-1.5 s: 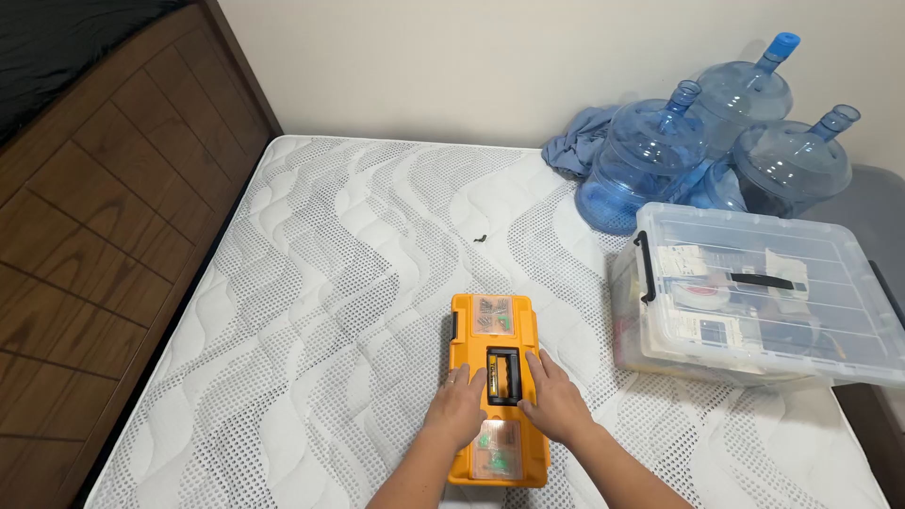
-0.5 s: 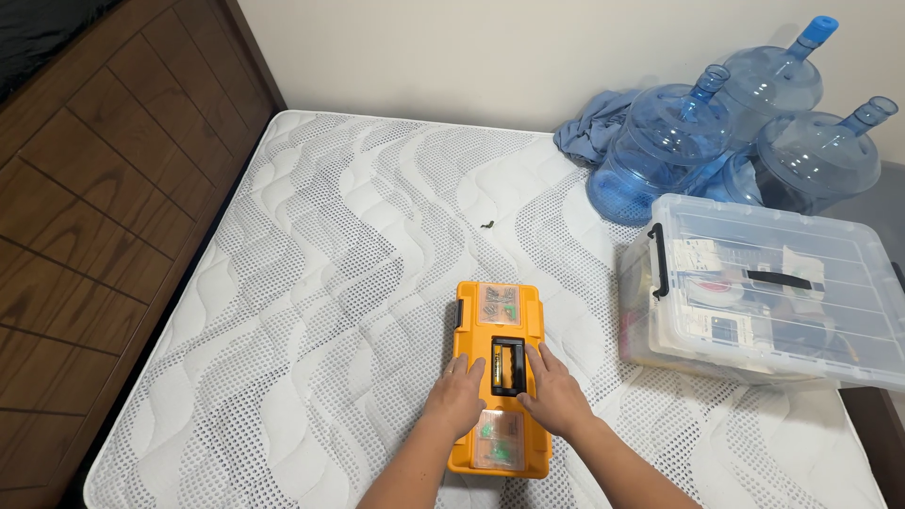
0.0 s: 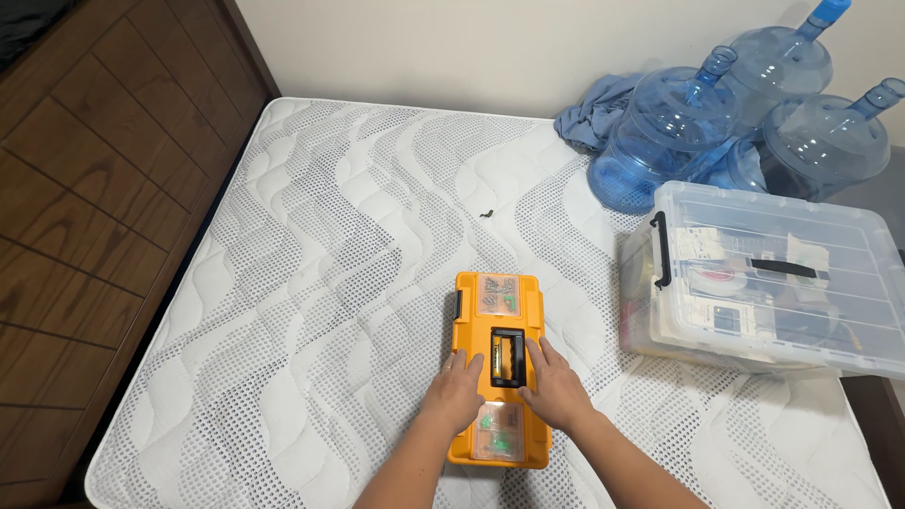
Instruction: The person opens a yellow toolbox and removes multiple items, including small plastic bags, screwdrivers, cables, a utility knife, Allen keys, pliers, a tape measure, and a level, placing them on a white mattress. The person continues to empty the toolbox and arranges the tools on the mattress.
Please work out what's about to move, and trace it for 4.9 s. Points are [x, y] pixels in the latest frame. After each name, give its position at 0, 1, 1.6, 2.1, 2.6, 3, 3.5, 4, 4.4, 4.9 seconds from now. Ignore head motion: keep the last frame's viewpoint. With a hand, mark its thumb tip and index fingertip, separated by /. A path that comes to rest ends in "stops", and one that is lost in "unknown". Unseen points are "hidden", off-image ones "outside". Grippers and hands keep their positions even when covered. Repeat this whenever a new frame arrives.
clear case with green pieces: [499, 431] [499, 431] [499, 431] [509, 429] [504, 443] [503, 425] [499, 463] [501, 503] [479, 412] [493, 362]
left hand: [480, 400]/[476, 355] [478, 411]/[472, 363] [457, 381]/[446, 375] [485, 407]/[490, 368] [491, 411]/[494, 374] [495, 414]/[489, 374] [492, 433]/[473, 395] [486, 480]/[491, 468] [466, 383]/[474, 377] [478, 330]/[479, 335]
right hand: [522, 391]/[533, 338] [509, 407]/[513, 366] [496, 414]/[506, 372] [538, 459]/[553, 452] [506, 446]/[493, 455] [512, 411]/[494, 427] [512, 459]/[502, 464] [505, 472]/[493, 461] [514, 412]/[512, 400] [489, 288]/[484, 248]

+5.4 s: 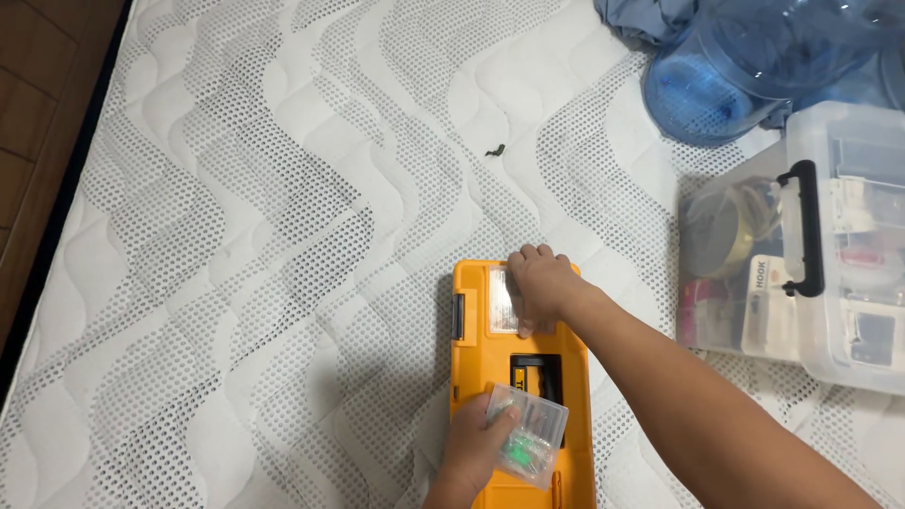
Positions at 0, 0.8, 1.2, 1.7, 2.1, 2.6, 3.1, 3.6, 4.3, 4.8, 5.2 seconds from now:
yellow toolbox: [522, 379] [522, 379] [522, 379] [522, 379] [522, 379] [522, 379] [533, 368] [532, 398] [528, 398] [530, 405] [537, 411]
clear case with green pieces: [526, 434] [520, 430] [515, 417] [499, 367] [334, 415] [260, 364] [244, 393] stops
clear case of dark screws: [511, 298] [505, 248] [515, 229] [576, 313] [388, 424] [305, 336] [302, 359] stops
left hand: [513, 410]/[513, 408] [506, 403]/[505, 400] [499, 392]/[505, 394] [484, 358]/[492, 349] [316, 419]/[322, 408] [268, 381]/[224, 351] [449, 460]/[428, 427] [479, 497]/[451, 458] [476, 310]/[451, 306] [415, 329]/[406, 319] [516, 413]/[465, 388]
right hand: [528, 336]/[517, 274] [510, 286]/[499, 219] [517, 266]/[510, 202] [572, 354]/[566, 274] [413, 467]/[374, 400] [320, 393]/[295, 334] [459, 370]/[456, 359] [518, 389]/[521, 376] [515, 385]/[517, 371] [515, 384]/[518, 369] [555, 400]/[560, 380]

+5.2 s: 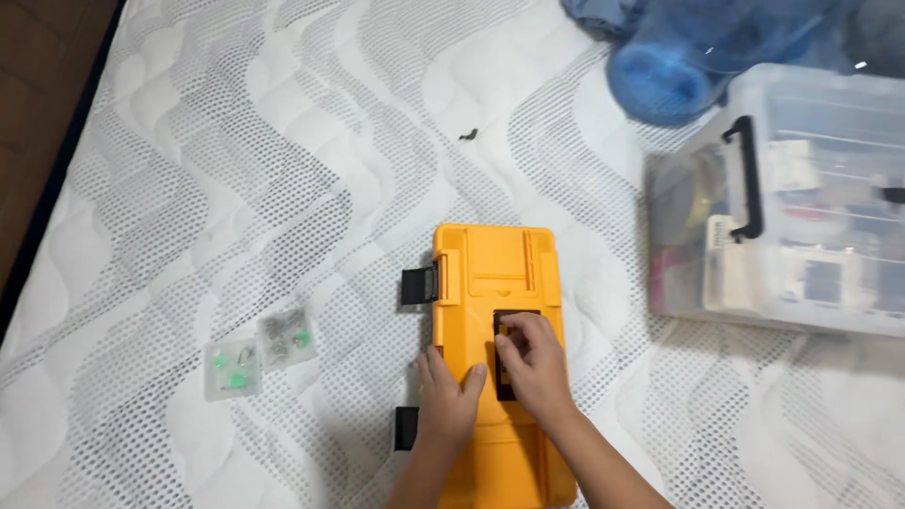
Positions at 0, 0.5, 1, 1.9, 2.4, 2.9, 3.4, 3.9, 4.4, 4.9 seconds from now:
yellow toolbox: [498, 365] [572, 365] [563, 361] [562, 361] [589, 352] [625, 339] stops
black tool tray: hidden [505, 358] [505, 358] [504, 356] [533, 340] [553, 328] [397, 323] [375, 392] [396, 381] [396, 381]
bundle of small screwdrivers: hidden [539, 254] [539, 254] [539, 254] [539, 254] [539, 254] [539, 254] [539, 254] [539, 254] [314, 272]
left hand: [475, 363]/[431, 344] [574, 440]/[548, 402] [483, 373]/[471, 355] [518, 364]/[496, 340] [545, 352]/[525, 324] [565, 334]/[568, 319] [397, 318]/[404, 306] [363, 387]/[369, 380] [352, 370]/[348, 354] [354, 329]/[351, 320]
right hand: [502, 340]/[508, 323] [719, 385]/[708, 357] [719, 414]/[730, 397] [694, 391]/[704, 342] [745, 400]/[746, 346] [758, 377]/[814, 348] [622, 386]/[637, 358] [438, 436]/[447, 403] [398, 414]/[407, 386] [385, 310]/[380, 281]

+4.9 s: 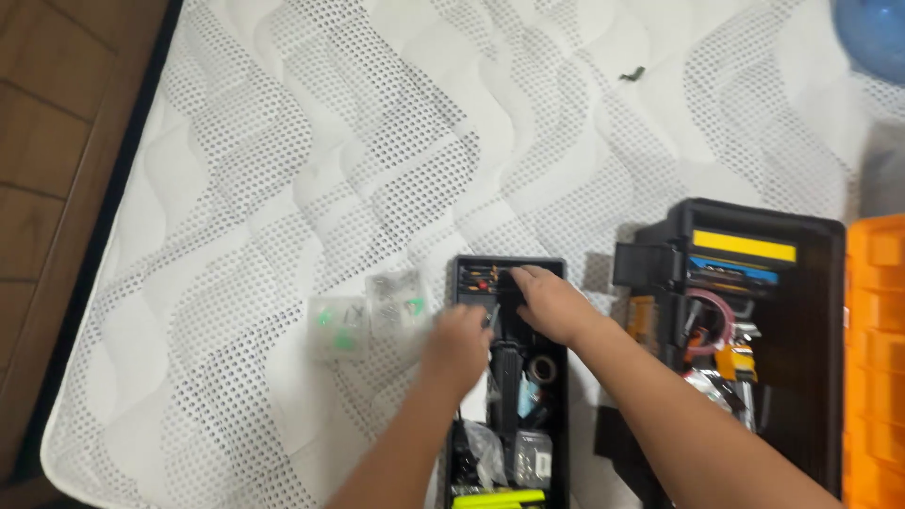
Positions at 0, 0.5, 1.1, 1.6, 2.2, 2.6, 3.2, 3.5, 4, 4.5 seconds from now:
bundle of small screwdrivers: [493, 280] [467, 269] [483, 275] [495, 261] [510, 195] [509, 204] stops
left hand: [487, 333]/[481, 320] [485, 348]/[485, 331] [488, 348]/[487, 332] [487, 343]/[484, 328] [462, 331]/[459, 319] [476, 381]/[471, 370] [477, 322]/[473, 310] [483, 324]/[465, 300] [483, 323]/[477, 314] [482, 325]/[478, 311]
right hand: [521, 310]/[514, 272] [512, 292]/[504, 274] [519, 293]/[511, 282] [515, 281]/[519, 273] [524, 227]/[533, 205] [542, 335]/[548, 322] [510, 317]/[527, 307] [542, 302]/[546, 289] [512, 337]/[509, 302] [514, 331]/[506, 313]

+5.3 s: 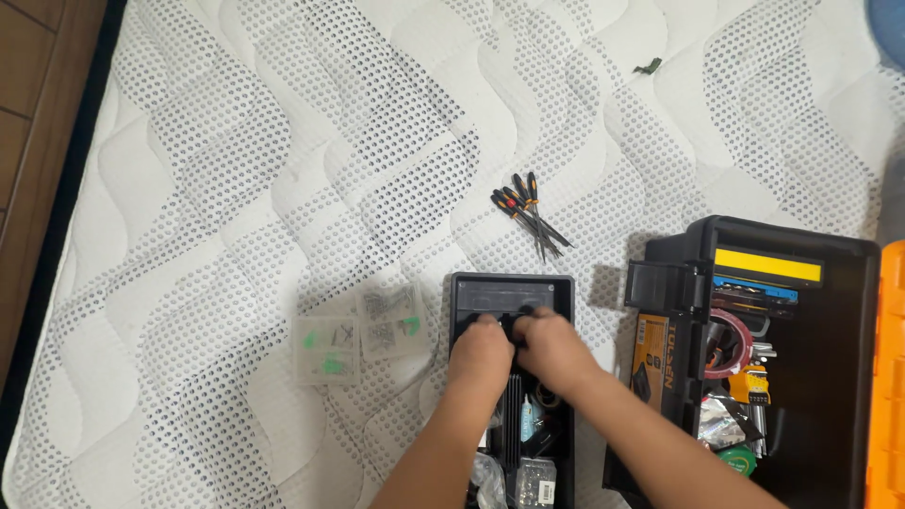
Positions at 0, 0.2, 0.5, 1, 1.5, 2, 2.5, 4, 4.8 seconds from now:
short black cable: hidden hidden [438, 281] [455, 284] [416, 192] [413, 212] stops
silver Allen keys: hidden [477, 281] [449, 215] [430, 171] stops
small black cylindrical parts: [518, 334] [510, 278] [470, 209] [456, 205] stops
small black adapter: hidden hidden hidden hidden [536, 332] [534, 332] [536, 331] [468, 218] [468, 218]
left hand: [503, 338]/[488, 330] [482, 276]/[467, 278] [445, 196]/[440, 206] [442, 268]/[447, 270] [420, 251]/[415, 248] [485, 348]/[486, 346] [486, 351]/[489, 345] [491, 424]/[487, 402] [508, 401]/[462, 382]
right hand: [521, 350]/[519, 335] [514, 289]/[521, 279] [469, 206]/[476, 202] [532, 314]/[528, 300] [552, 355]/[536, 346] [551, 353]/[539, 353] [551, 351]/[538, 351] [545, 414]/[544, 394] [545, 456]/[548, 437]

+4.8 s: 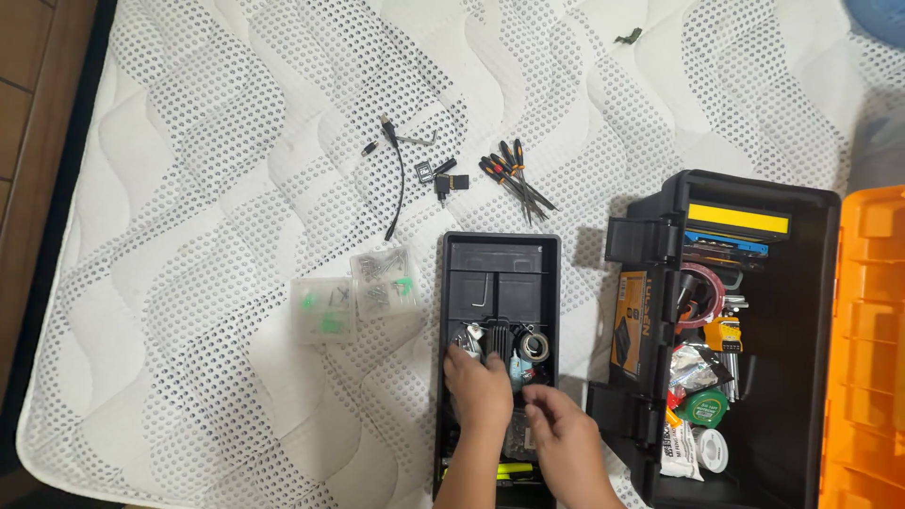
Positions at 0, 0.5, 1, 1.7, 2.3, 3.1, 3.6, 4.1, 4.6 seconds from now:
black tool tray: [499, 366] [499, 366] [499, 366] [499, 366] [499, 366] [499, 366] [512, 387] [507, 283] [507, 283]
plastic bag of metal hardware: [471, 344] [473, 338] [478, 340] [475, 343] [433, 283] [390, 191] [387, 233] stops
black tape roll and small items: [533, 351] [528, 345] [534, 361] [549, 290] [478, 228] [407, 184] [416, 226] stops
left hand: [494, 357]/[451, 342] [482, 353]/[467, 326] [489, 343]/[479, 343] [482, 356]/[482, 349] [438, 272]/[428, 274] [408, 202]/[377, 170] [467, 388]/[454, 372] [480, 324]/[483, 320] [488, 358]/[490, 352]
right hand: [529, 403]/[532, 387] [550, 392]/[534, 342] [533, 395]/[532, 356] [546, 314]/[556, 278] [484, 244]/[486, 229] [442, 215]/[445, 172] [504, 393]/[526, 357] [539, 301]/[541, 290] [535, 358]/[528, 332]

